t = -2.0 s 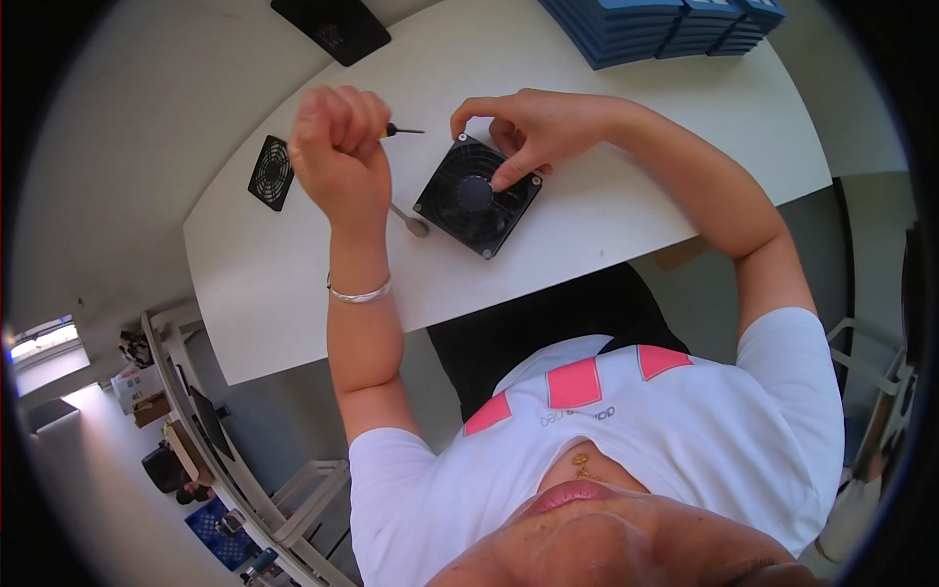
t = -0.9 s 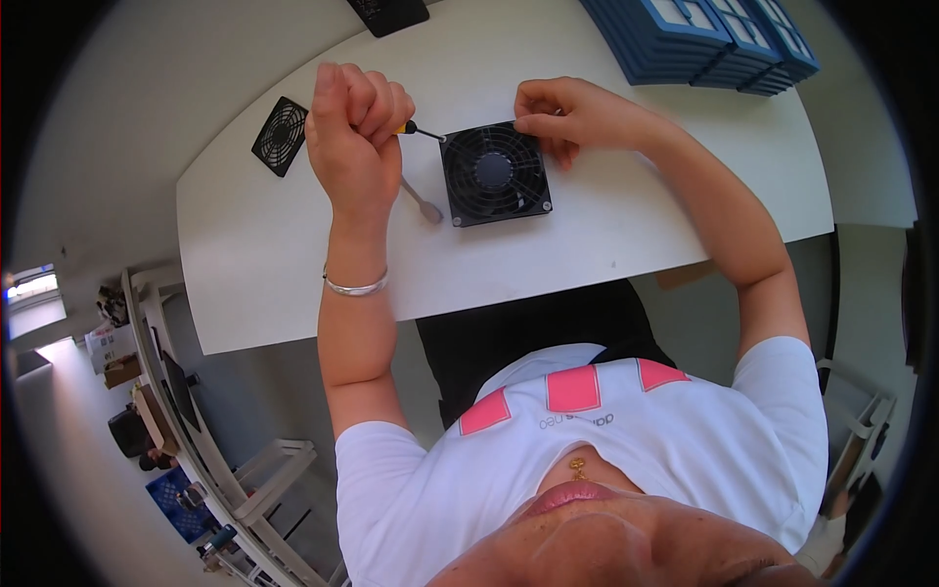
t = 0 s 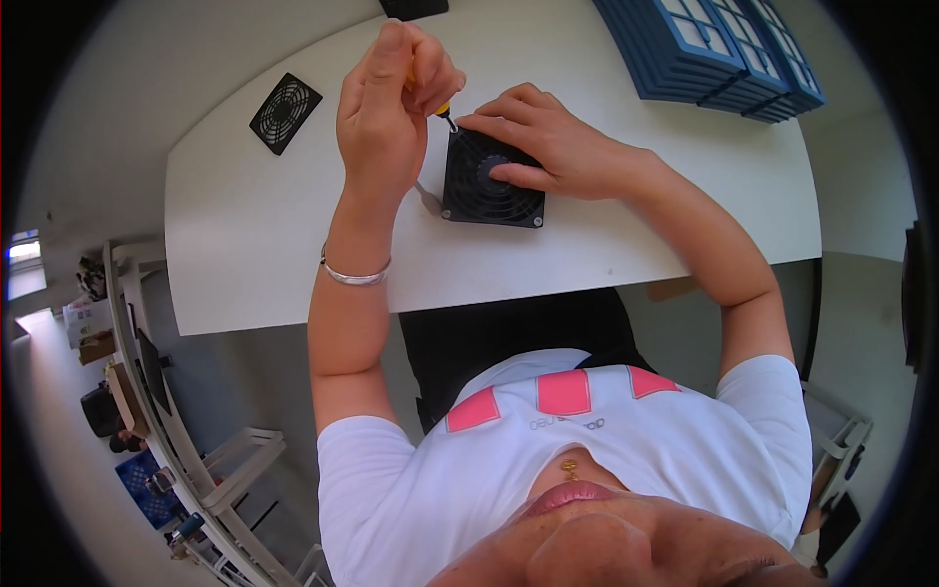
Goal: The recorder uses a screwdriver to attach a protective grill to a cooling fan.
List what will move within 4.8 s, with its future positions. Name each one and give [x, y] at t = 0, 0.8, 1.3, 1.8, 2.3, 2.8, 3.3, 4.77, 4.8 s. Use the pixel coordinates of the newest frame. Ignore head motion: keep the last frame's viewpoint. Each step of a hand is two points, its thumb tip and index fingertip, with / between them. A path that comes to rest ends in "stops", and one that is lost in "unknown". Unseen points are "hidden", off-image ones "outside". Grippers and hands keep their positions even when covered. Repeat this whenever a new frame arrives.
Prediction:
black square cooling fan: [493, 176] [495, 177] [495, 176] [497, 176] [511, 170] [510, 150] [497, 165] [471, 187] [471, 186]
yellow-handled screwdriver: [436, 101] [426, 95] [425, 112] [433, 117] [359, 86] [386, 94] [396, 94] [437, 129] [423, 99]
left hand: [378, 27]/[417, 86] [379, 28]/[423, 58] [386, 32]/[417, 62] [413, 10]/[417, 73] [298, 34]/[323, 63] [325, 34]/[349, 63] [332, 35]/[369, 63] [444, 64]/[425, 106] [438, 61]/[422, 103]
right hand: [499, 172]/[467, 121] [501, 172]/[470, 121] [500, 173]/[469, 121] [501, 172]/[470, 121] [466, 127]/[473, 128] [542, 107]/[538, 114] [537, 125]/[542, 131] [503, 191]/[472, 124] [502, 188]/[472, 122]

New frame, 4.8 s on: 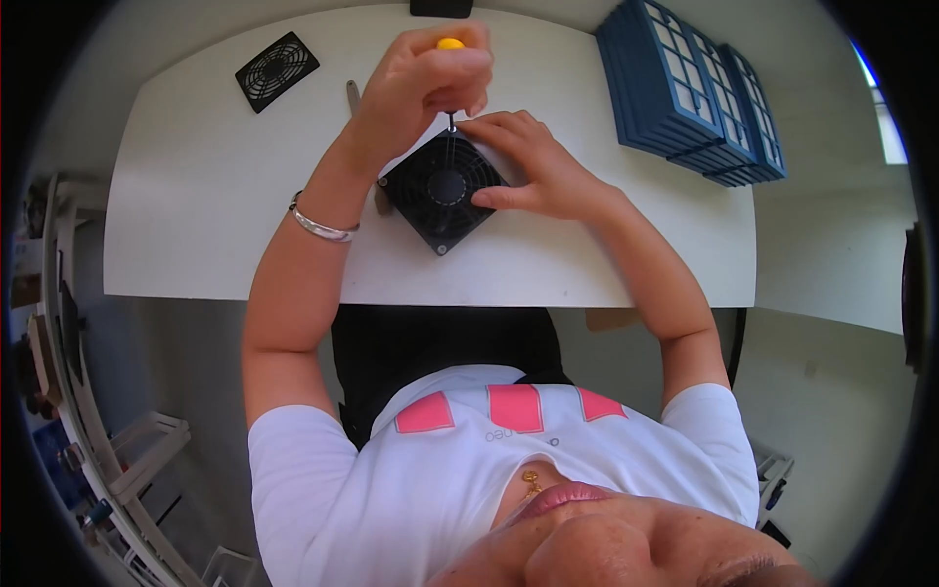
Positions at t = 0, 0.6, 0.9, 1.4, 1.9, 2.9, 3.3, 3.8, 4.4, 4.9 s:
black square cooling fan: [446, 189] [465, 189] [482, 183] [473, 187] [473, 188] [470, 196] [473, 201] [463, 219] [454, 218] [457, 230]
yellow-handled screwdriver: [450, 88] [383, 68] [398, 79] [414, 96] [416, 96] [435, 104] [442, 96] [447, 107] [451, 118] [536, 192]
left hand: [482, 58]/[445, 93] outside/[360, 36] outside/[371, 42] outside/[393, 55] [389, 3]/[399, 62] [459, 36]/[445, 98] [469, 24]/[484, 82] [518, 43]/[479, 112] [469, 53]/[460, 101] [574, 200]/[544, 189]
right hand: [477, 197]/[463, 127] [477, 129]/[482, 144] [514, 139]/[517, 156] [513, 141]/[515, 159] [510, 142]/[515, 159] [475, 158]/[474, 132] [437, 157]/[453, 150] [455, 166]/[468, 165] [449, 165]/[455, 164] [468, 154]/[460, 144]

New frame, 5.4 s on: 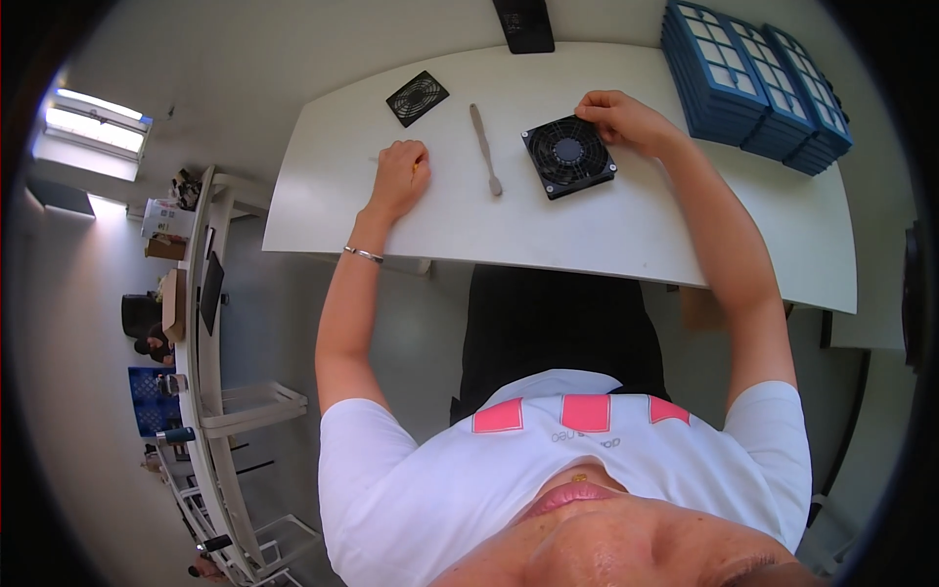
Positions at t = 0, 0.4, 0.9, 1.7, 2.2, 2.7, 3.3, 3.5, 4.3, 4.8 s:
black square cooling fan: [568, 156] [558, 157] [556, 159] [550, 168] [552, 166] [551, 165] stops
yellow-handled screwdriver: [454, 158] [413, 163] [412, 158] [596, 73] [617, 74] [607, 73] [599, 77] [596, 76] [597, 78] [607, 80]
left hand: [423, 165]/[423, 163] [421, 159]/[417, 157] [407, 172]/[404, 157] [516, 18]/[537, 50] [532, 18]/[558, 55] [573, 52]/[552, 47] [565, 60]/[548, 55] [562, 63]/[543, 55] [566, 73]/[550, 64] [565, 87]/[554, 85]
right hand: [574, 110]/[579, 120] [577, 114]/[576, 124] [575, 114]/[576, 127] [570, 119]/[567, 131] [574, 126]/[573, 133] [571, 141]/[572, 135] stops

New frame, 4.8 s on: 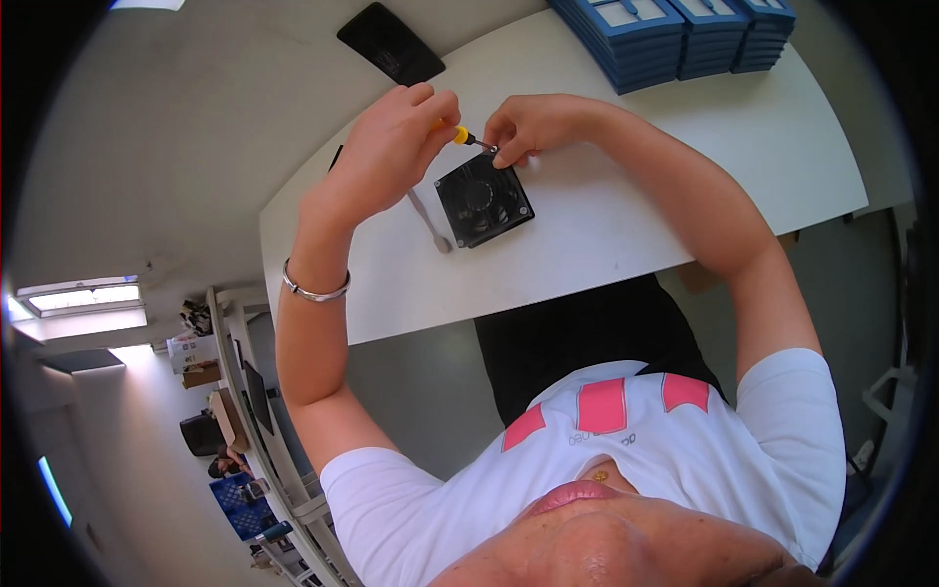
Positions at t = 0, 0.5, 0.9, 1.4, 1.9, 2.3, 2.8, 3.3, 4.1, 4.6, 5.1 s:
yellow-handled screwdriver: [458, 134] [446, 130] [446, 133] [431, 137] [324, 260] [353, 283] stops
gray toothbrush: [423, 210] [423, 210] [423, 210] [423, 210] [423, 210] [423, 210] [412, 234] [423, 222] [339, 264] [453, 257] [398, 208]
left hand: [453, 123]/[442, 126] [441, 129]/[426, 119] [447, 133]/[418, 131] [433, 136]/[417, 126] [328, 267]/[320, 263] [380, 212]/[386, 180] [396, 239]/[395, 227] [416, 248]/[417, 220] [358, 279]/[348, 289] [435, 282]/[439, 258] [393, 231]/[390, 221]
right hand: [500, 166]/[495, 158] [498, 162]/[492, 157] [498, 164]/[493, 160] [505, 162]/[498, 155] [494, 145]/[508, 150] [492, 144]/[507, 152] [492, 144]/[504, 155] [498, 145]/[511, 152] stops

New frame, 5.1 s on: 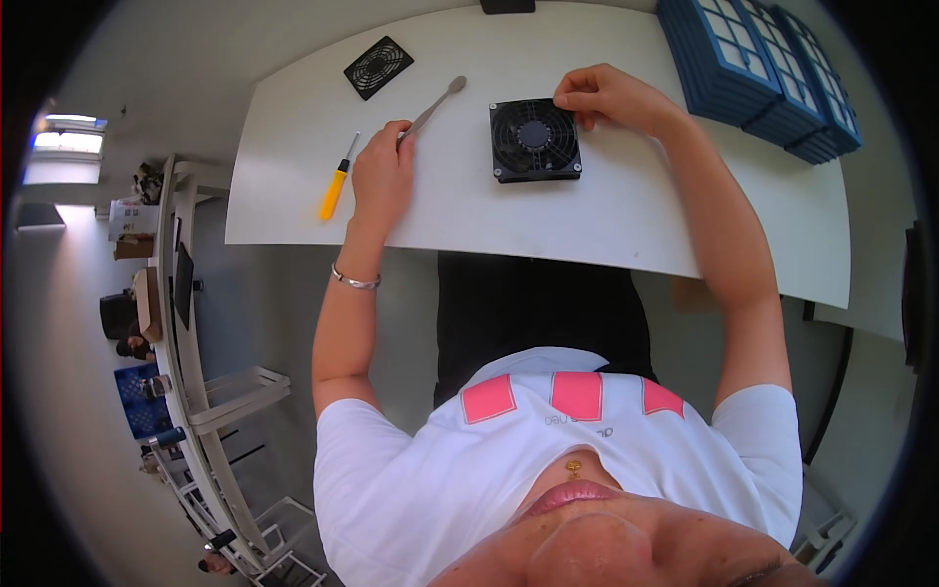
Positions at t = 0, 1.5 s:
black square cooling fan: [534, 139] [588, 66]
black square fan grille: [379, 68] [509, 134]
left hand: [405, 137]/[405, 126] [419, 121]/[409, 90]
right hand: [555, 104]/[562, 112] [510, 132]/[505, 92]

